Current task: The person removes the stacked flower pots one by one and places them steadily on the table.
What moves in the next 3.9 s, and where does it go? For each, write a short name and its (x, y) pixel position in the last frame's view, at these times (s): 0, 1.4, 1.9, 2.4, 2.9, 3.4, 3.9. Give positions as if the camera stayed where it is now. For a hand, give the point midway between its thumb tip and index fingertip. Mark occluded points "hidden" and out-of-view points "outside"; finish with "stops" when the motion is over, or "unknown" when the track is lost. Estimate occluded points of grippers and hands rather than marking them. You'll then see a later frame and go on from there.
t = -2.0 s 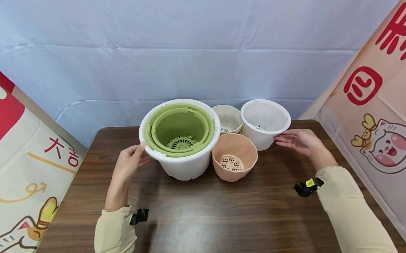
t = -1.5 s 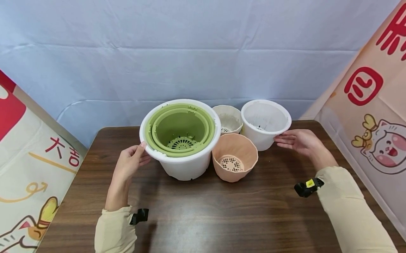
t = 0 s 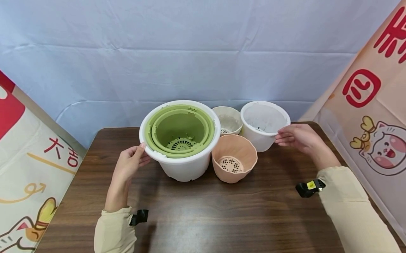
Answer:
right hand: (283, 131) (260, 124) (250, 122) (238, 123) (227, 124) (217, 127) (212, 132)

